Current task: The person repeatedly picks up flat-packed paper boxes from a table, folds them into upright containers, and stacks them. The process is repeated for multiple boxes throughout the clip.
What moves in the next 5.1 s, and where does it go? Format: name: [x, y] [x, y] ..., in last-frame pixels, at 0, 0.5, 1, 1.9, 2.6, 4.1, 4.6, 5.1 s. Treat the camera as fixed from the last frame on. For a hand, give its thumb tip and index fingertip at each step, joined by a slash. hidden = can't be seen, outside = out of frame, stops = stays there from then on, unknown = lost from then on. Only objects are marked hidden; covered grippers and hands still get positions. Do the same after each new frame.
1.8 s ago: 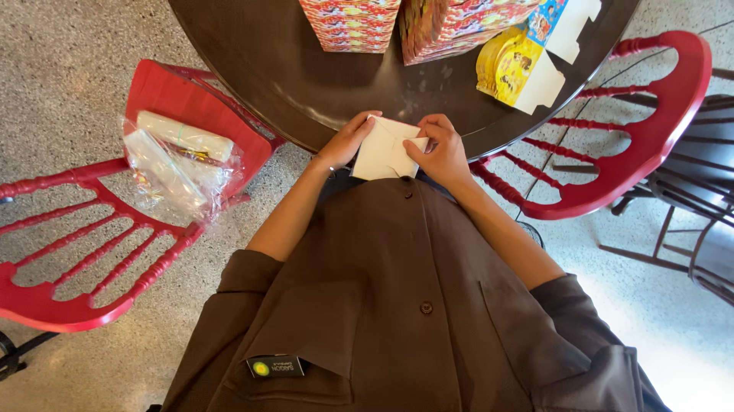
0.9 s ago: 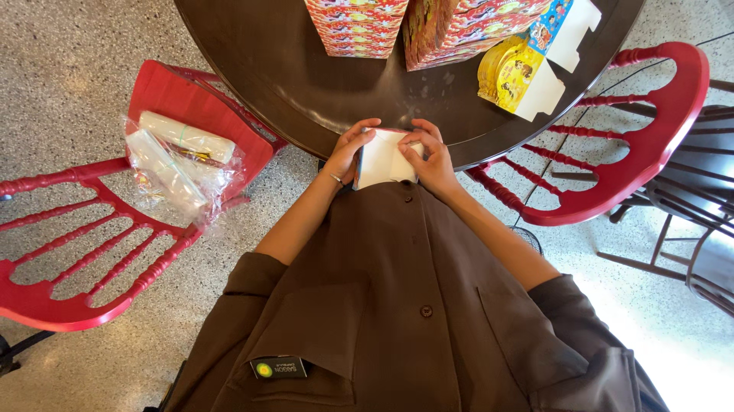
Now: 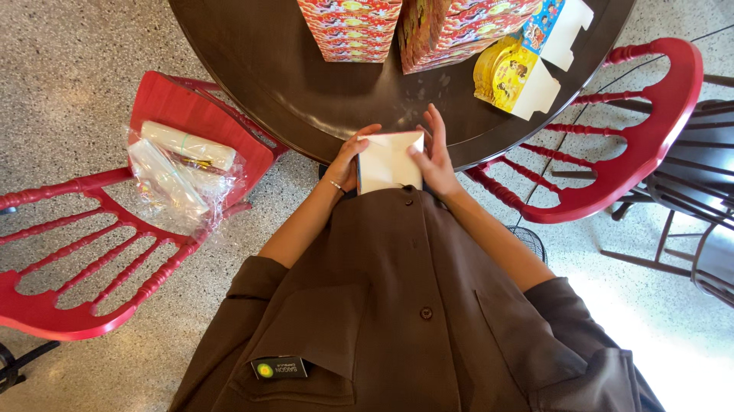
colorful printed paper box: [389, 161] [390, 159] [397, 157] [401, 150] [395, 124] outside outside outside
left hand: [367, 141]/[380, 128] [371, 136]/[378, 122] [385, 158]/[363, 125] [381, 132]/[374, 108] [346, 112]/[349, 96] outside outside outside
right hand: [408, 150]/[425, 111] [404, 149]/[415, 120] [404, 151]/[425, 113] [421, 128]/[425, 102] [440, 110]/[438, 71] outside outside outside

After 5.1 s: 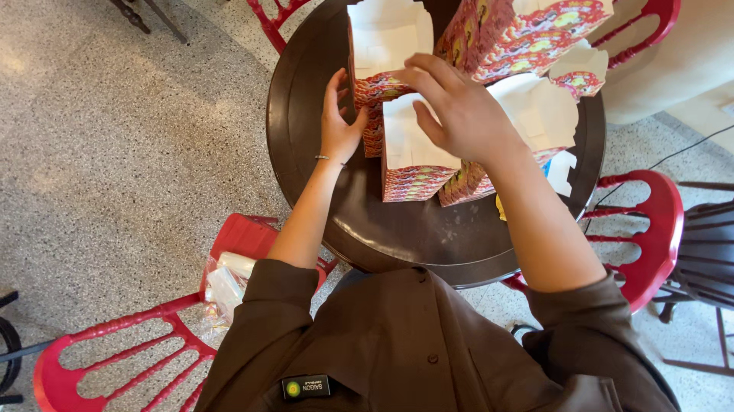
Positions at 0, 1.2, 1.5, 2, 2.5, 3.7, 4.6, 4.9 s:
colorful printed paper box: [548, 183] [559, 188] [607, 201] [505, 253] [423, 267] [437, 267] [441, 256] [447, 262]
left hand: [367, 109]/[342, 70] [493, 247]/[495, 247] [508, 248]/[503, 240] [499, 258]/[502, 257] [410, 256]/[419, 259] [408, 276]/[432, 260] [417, 245]/[402, 226] [442, 278]/[415, 235]
right hand: [422, 106]/[405, 75] [549, 214]/[563, 201] [645, 232]/[631, 223] [556, 274]/[545, 275] [465, 279]/[457, 285] [489, 280]/[472, 264] [481, 275]/[479, 246] [476, 264]/[480, 247]

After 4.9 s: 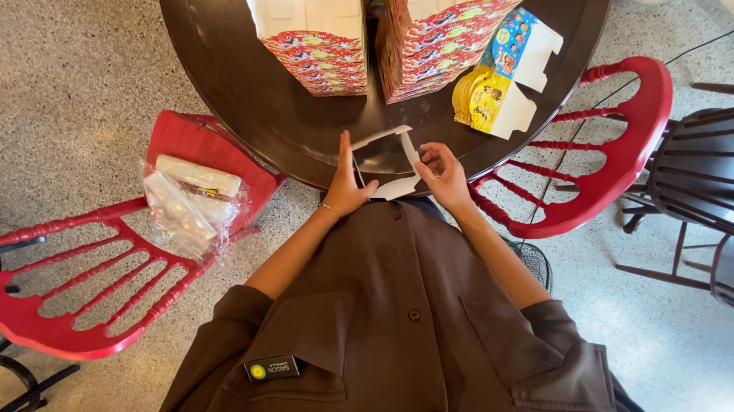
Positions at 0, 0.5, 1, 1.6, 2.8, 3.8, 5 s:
colorful printed paper box: [385, 164] [382, 157] [381, 163] [379, 164] [384, 147] [387, 147] [392, 147]
left hand: [376, 182]/[344, 132] [356, 175]/[362, 148] [369, 149]/[359, 138] [348, 147]/[342, 126] [362, 142]/[352, 126] [373, 146]/[354, 114] [363, 170]/[348, 133]
right hand: [416, 167]/[423, 146] [413, 155]/[405, 139] [392, 142]/[396, 132] [402, 133]/[399, 122] [404, 147]/[415, 164] [416, 143]/[427, 148] [417, 189]/[422, 167]

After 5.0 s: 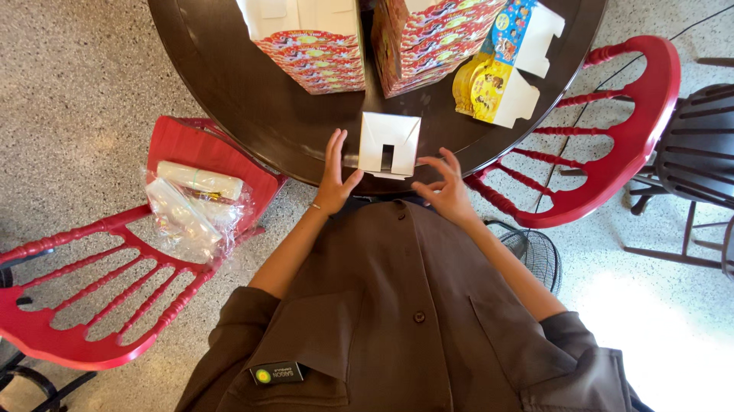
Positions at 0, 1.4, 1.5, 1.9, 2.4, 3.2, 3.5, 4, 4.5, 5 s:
colorful printed paper box: [389, 144] [390, 149] [391, 151] [392, 163] [400, 154] [388, 167] [387, 168] [383, 170] [390, 169] [393, 167]
left hand: [361, 169]/[344, 132] [382, 168]/[359, 136] [379, 163]/[364, 142] [376, 150]/[367, 142] [369, 142]/[373, 151] [360, 149]/[355, 134] [356, 147]/[366, 140] [356, 149]/[360, 138] [356, 146]/[366, 134] [352, 146]/[364, 129]
right hand: [416, 186]/[420, 162] [399, 155]/[416, 151] [399, 156]/[416, 150] [397, 160]/[406, 151] [422, 151]/[429, 127] [410, 148]/[407, 125] [400, 151]/[408, 121] [398, 154]/[405, 120] [408, 163]/[425, 120] [438, 162]/[435, 119]

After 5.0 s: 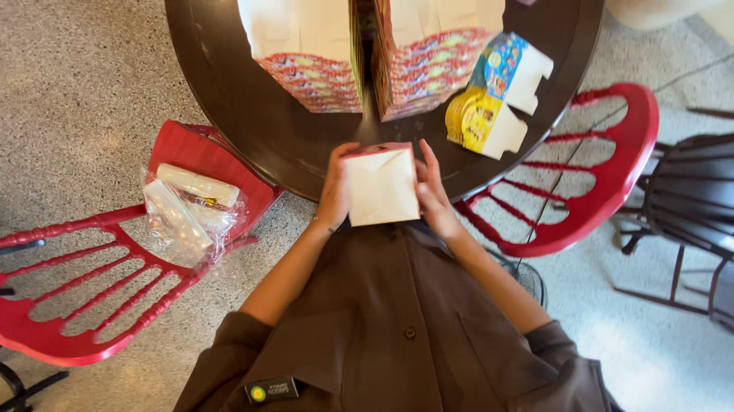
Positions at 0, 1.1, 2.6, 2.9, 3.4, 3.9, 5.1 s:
colorful printed paper box: [381, 184] outside outside stops
left hand: [340, 160]/[355, 145] [289, 52]/outside [277, 70]/[224, 20] [297, 66]/[268, 8] [296, 9]/outside outside outside
right hand: [420, 184]/[423, 143] [258, 8]/outside [482, 35]/outside [541, 61]/[552, 42] [324, 26]/outside [291, 1]/outside [284, 9]/outside

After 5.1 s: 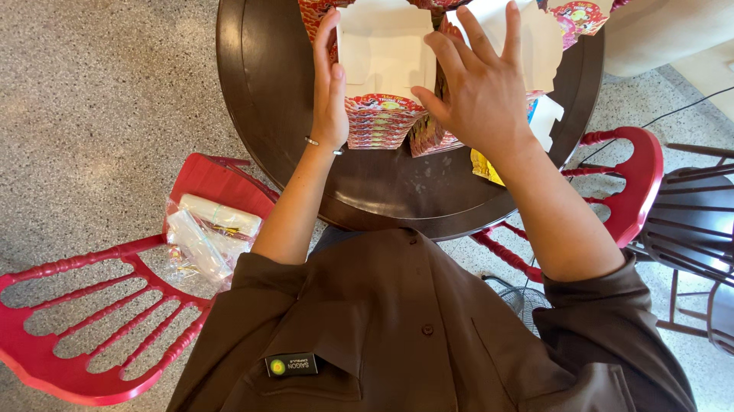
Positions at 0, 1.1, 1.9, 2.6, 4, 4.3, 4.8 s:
colorful printed paper box: [531, 135] [547, 137] [609, 140] [453, 219] [414, 258] [413, 250] [409, 204]
left hand: [338, 71]/[334, 21] [458, 193]/[458, 196] [497, 193]/[494, 190] [433, 189]/[446, 199] [388, 262]/[395, 252] [378, 257]/[388, 250] [361, 191]/[363, 178]
right hand: [421, 88]/[439, 41] [510, 167]/[549, 136] [634, 170]/[619, 176] [490, 248]/[484, 240] [457, 269]/[447, 248] [463, 263]/[451, 233] [457, 224]/[457, 211]

